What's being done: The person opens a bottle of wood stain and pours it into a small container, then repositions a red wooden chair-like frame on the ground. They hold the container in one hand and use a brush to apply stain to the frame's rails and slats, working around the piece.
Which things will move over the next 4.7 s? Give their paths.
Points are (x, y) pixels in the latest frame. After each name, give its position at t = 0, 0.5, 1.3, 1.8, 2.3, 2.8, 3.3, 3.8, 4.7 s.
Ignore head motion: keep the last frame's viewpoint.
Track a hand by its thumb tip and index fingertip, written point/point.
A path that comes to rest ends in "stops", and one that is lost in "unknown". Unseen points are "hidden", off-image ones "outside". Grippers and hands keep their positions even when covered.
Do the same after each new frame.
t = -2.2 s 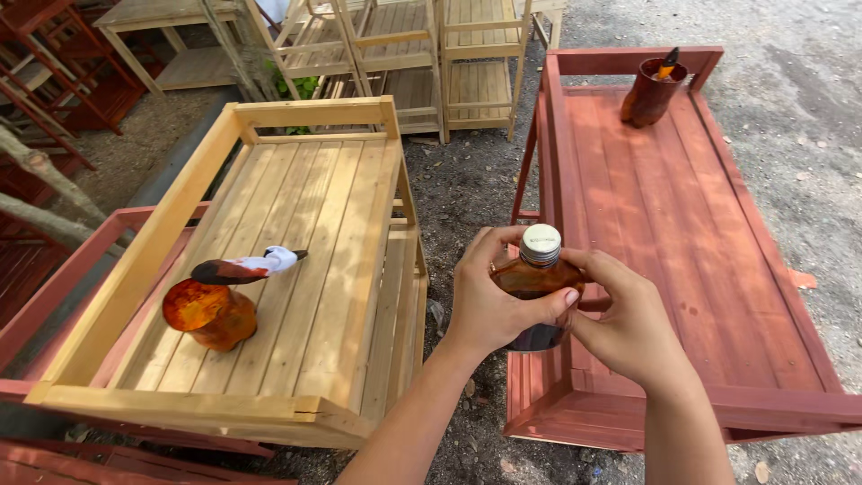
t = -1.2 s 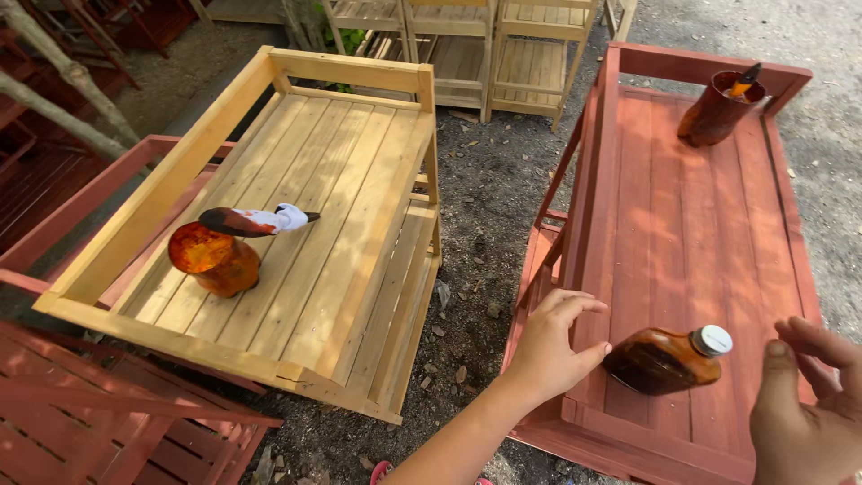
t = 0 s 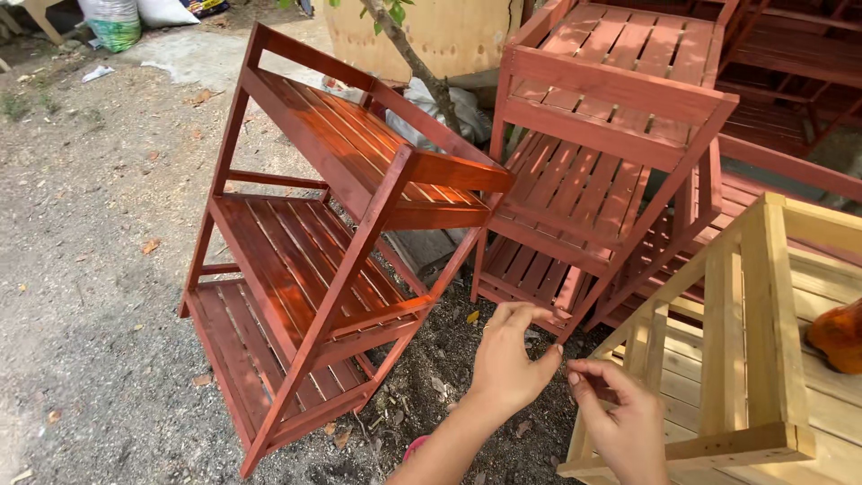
glossy red three-tier slatted wooden rack: (330, 256) (330, 256) (310, 200) (298, 199) (294, 198) (275, 206) (236, 208) (116, 231) (5, 269)
left hand: (556, 348)/(544, 311) (403, 292)/(380, 258) (383, 229)/(386, 188) (388, 227)/(383, 198) (379, 225)/(376, 204) (318, 232)/(306, 221) (181, 269)/(186, 274) outside outside
right hand: (577, 378)/(574, 363) (413, 282)/(419, 245) (398, 204)/(429, 186) (390, 207)/(427, 187) (382, 207)/(422, 190) (310, 229)/(353, 206) (191, 313)/(213, 261) (123, 302)/(125, 248) (51, 305)/(56, 261)

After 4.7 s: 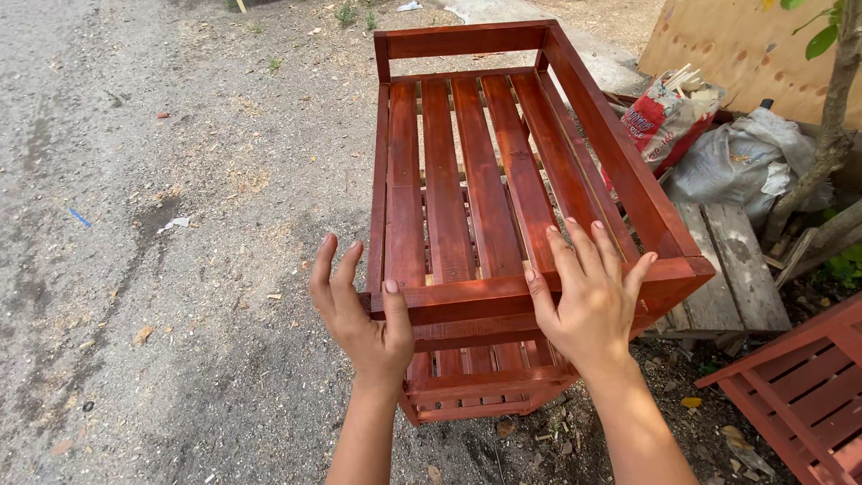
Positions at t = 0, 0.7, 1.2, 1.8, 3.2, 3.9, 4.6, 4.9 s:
glossy red three-tier slatted wooden rack: (505, 216) (564, 257) (564, 257) (564, 257) (564, 257) (491, 236) (500, 251) (510, 276)
left hand: (391, 282)/(356, 246) outside outside outside (803, 455)/(800, 410) (509, 308)/(474, 299) (487, 328)/(474, 290) (484, 333)/(474, 298)
right hand: (531, 269)/(553, 230) outside outside outside (787, 472)/(813, 427) (581, 287)/(601, 281) (575, 295)/(610, 271) (567, 312)/(618, 288)

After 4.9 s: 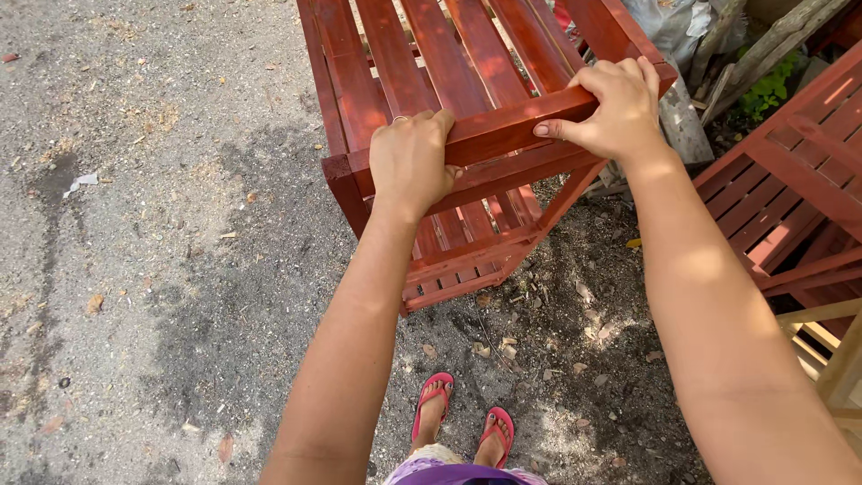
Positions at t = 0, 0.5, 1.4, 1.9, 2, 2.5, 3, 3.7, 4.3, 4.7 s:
glossy red three-tier slatted wooden rack: (471, 108) (505, 147) (597, 189) (550, 194) (549, 196) (555, 209) (558, 280) (556, 236) (679, 164) (672, 163)
left hand: (455, 173)/(440, 136) (459, 239)/(447, 198) (478, 188)/(450, 183) (535, 223)/(524, 215) (559, 254)/(523, 254) (557, 257)/(510, 262) (522, 340)/(485, 334) (556, 266)/(533, 261) (835, 107)/outside (838, 128)/outside
right hand: (531, 134)/(575, 101) (544, 206)/(592, 171) (515, 291)/(572, 288) (666, 314)/(661, 341) (668, 316)/(665, 330) (664, 331)/(661, 334) (619, 460)/(622, 459) (540, 384)/(588, 387) (833, 188)/outside (823, 200)/outside

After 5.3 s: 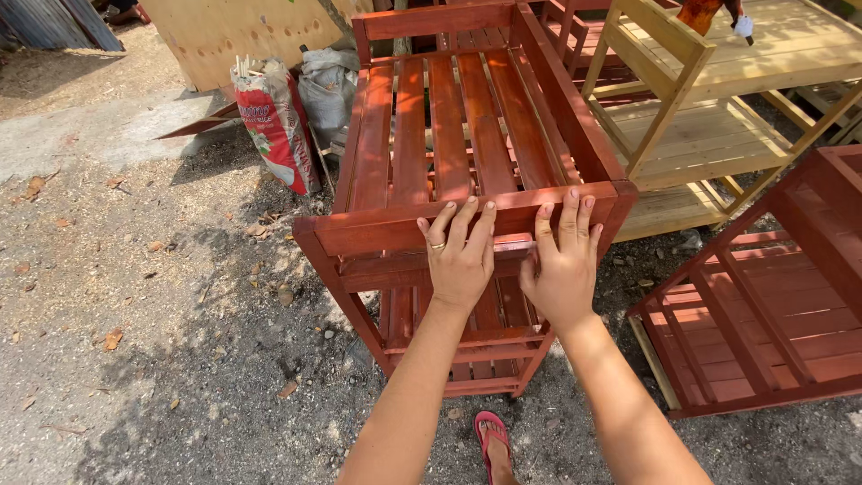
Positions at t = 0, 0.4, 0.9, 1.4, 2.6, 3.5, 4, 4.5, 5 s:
glossy red three-tier slatted wooden rack: (458, 189) (464, 227) (481, 229) (484, 217) (490, 249) (472, 187) (470, 176) (469, 172) (470, 185)
left hand: (493, 220)/(495, 194) (480, 306)/(490, 274) (454, 374)/(444, 331) (449, 362)/(444, 343) (439, 443)/(453, 422) (441, 264)/(448, 238) (435, 235)/(444, 207) (433, 227)/(442, 200) (447, 225)/(454, 186)
right hand: (533, 256)/(542, 201) (551, 324)/(546, 295) (503, 369)/(493, 327) (509, 357)/(500, 333) (532, 434)/(507, 414) (529, 261)/(511, 238) (520, 225)/(503, 205) (520, 220)/(502, 196) (523, 225)/(513, 192)

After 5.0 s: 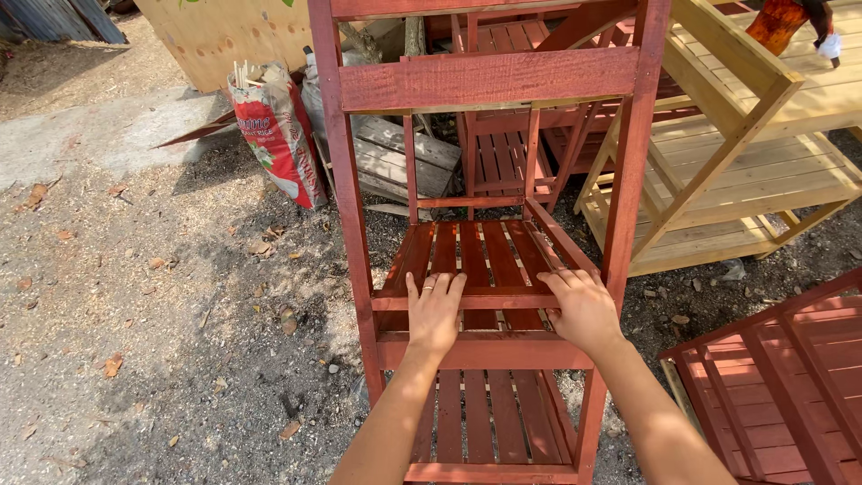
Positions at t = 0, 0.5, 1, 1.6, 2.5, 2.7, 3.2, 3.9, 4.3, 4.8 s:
glossy red three-tier slatted wooden rack: (485, 242) (482, 250) (482, 259) (377, 165) stops
orange-stained cut plastic cup: (777, 24) (777, 24) (777, 24) (777, 24) (777, 24) (777, 24) (777, 24) (777, 24) (763, 51) (756, 57)
black-handled brush wrapped in stained white cloth: (824, 32) (824, 32) (824, 32) (824, 32) (824, 32) (824, 32) (824, 32) (824, 32) (800, 67) (791, 79)
left hand: (455, 309)/(465, 263) (453, 307)/(469, 260) (456, 314)/(471, 257) (565, 333)/(556, 300) outside outside (843, 267)/outside (778, 99)/(759, 88) (767, 77)/(717, 58) (764, 90)/(727, 60)
right hand: (550, 310)/(539, 270) (555, 311)/(530, 263) (556, 321)/(533, 262) (627, 345)/(597, 309) outside outside outside (837, 105)/(831, 106) (833, 79)/(790, 93) (800, 83)/(794, 88)

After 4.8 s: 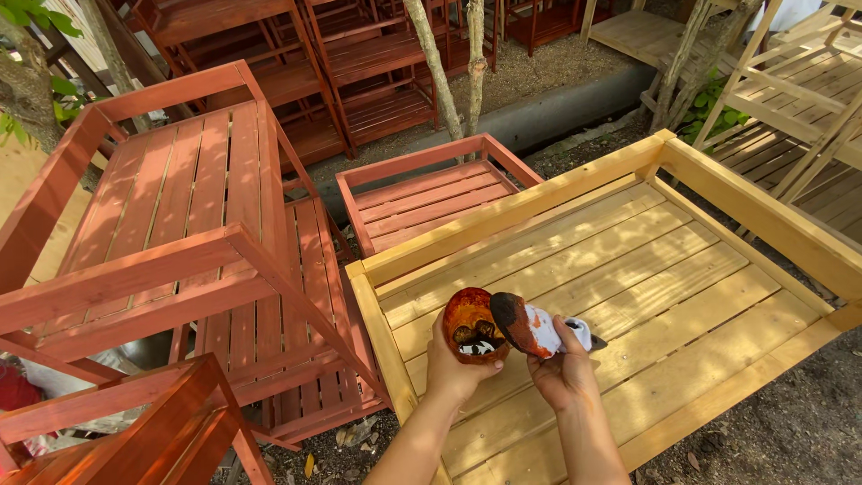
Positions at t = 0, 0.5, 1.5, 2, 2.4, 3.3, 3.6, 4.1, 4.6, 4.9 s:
orange-stained cut plastic cup: (475, 326) (478, 321) (485, 319) (478, 322) (440, 436) outside outside hidden hidden hidden
black-handled brush wrapped in stained white cloth: (539, 327) (549, 320) (641, 308) (629, 314) (589, 382) outside outside outside hidden hidden
left hand: (503, 365)/(457, 309) (508, 356)/(455, 311) (513, 352)/(467, 298) (514, 361)/(459, 298) (482, 480)/(407, 396) outside outside unknown
right hand: (558, 319)/(556, 317) (568, 313)/(564, 312) (671, 309)/(647, 306) (654, 307)/(642, 305) (625, 374)/(596, 356) outside outside outside unknown

